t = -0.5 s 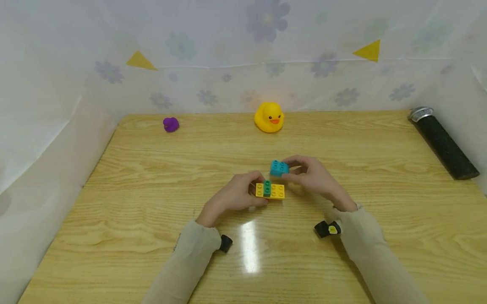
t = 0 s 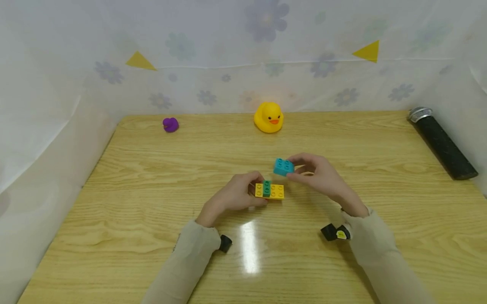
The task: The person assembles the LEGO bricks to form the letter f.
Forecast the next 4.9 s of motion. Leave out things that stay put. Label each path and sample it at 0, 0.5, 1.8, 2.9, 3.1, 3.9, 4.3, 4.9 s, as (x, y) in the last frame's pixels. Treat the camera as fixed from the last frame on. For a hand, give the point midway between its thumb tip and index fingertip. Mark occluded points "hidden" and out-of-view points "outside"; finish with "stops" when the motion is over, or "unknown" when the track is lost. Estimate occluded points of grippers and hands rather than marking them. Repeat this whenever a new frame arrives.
teal LEGO brick: (284, 167) (282, 169) (274, 182) stops
right hand: (289, 169) (288, 171) (280, 185) stops

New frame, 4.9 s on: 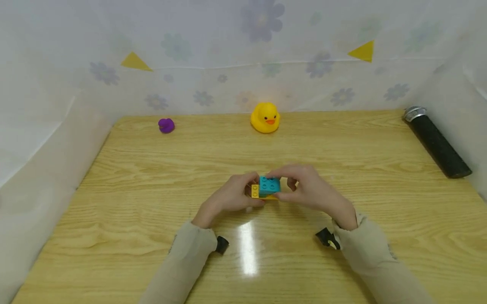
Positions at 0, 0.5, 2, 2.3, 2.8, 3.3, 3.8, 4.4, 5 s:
left hand: (266, 195) (265, 196) (265, 196) (266, 197) (266, 197) (266, 197) (266, 196) (265, 196) (264, 186)

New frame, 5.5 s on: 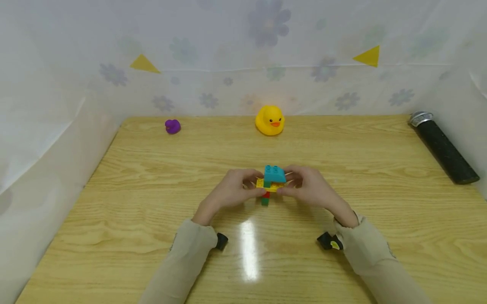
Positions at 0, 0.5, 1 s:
left hand: (267, 185) (265, 192) (263, 195)

